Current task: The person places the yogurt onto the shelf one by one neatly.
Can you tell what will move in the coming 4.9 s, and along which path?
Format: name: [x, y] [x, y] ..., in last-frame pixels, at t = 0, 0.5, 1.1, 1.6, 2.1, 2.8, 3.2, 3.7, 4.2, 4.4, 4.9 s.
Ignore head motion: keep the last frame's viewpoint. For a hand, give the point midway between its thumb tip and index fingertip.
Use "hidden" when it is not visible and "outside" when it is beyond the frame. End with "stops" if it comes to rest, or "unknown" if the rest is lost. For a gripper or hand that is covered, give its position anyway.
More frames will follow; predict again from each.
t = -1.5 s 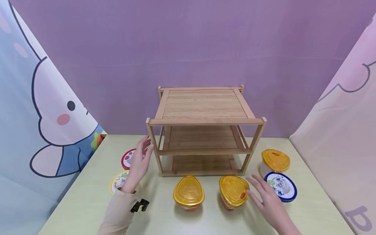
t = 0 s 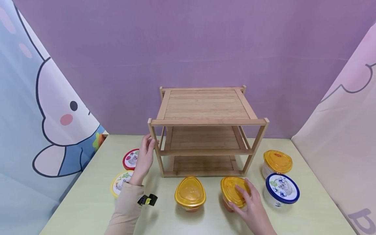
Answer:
right hand: [232, 196] [234, 196] [235, 194] [233, 194] [232, 196] [236, 197] [238, 196] stops

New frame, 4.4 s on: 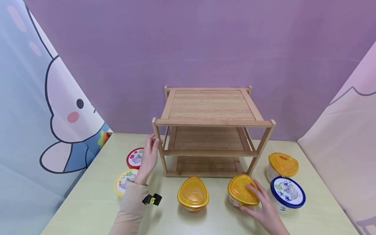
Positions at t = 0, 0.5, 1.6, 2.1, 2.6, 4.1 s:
peach yogurt cup with orange lid: [243, 191] [243, 191] [237, 179] [230, 161] [219, 143] [185, 96]
right hand: [242, 197] [243, 197] [238, 183] [233, 164] [223, 144] [186, 87]

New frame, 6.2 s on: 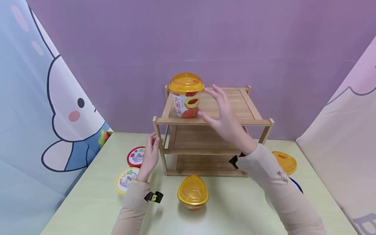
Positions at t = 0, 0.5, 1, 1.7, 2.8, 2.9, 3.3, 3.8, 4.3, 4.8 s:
peach yogurt cup with orange lid: [193, 193] [193, 193] [193, 193] [193, 193] [193, 192] [193, 192] [193, 192] [193, 192] [194, 191] [201, 185]
right hand: [201, 101] [202, 131] [199, 157] [196, 181] [191, 196] [191, 196] [192, 196] [192, 196] [192, 197] [200, 188]

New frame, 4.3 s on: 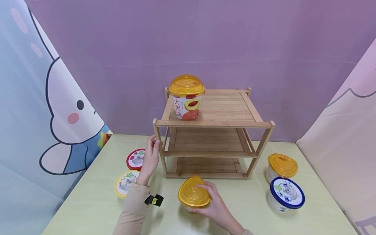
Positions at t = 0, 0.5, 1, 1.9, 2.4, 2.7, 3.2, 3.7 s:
peach yogurt cup with orange lid: [194, 194] [201, 188] [211, 178] [226, 154] [232, 138] [236, 124] [242, 102] [240, 97]
right hand: [193, 200] [200, 191] [212, 180] [229, 152] [235, 133] [240, 116] [245, 91] [243, 86]

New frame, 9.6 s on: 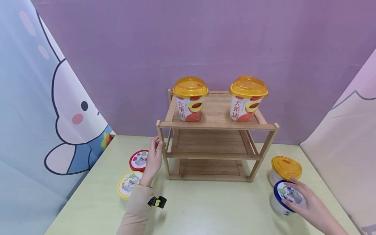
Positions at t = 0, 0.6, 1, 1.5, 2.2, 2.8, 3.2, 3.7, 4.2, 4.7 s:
white yogurt tub with blue-rimmed lid: [289, 198] [289, 198] [289, 198] [288, 198] [286, 197] [284, 197] [284, 198] [284, 198] [282, 198] [280, 197]
right hand: [284, 193] [283, 199] [284, 200] [283, 201] [278, 198] [277, 197] [280, 198] [282, 199] [279, 198] [277, 198]

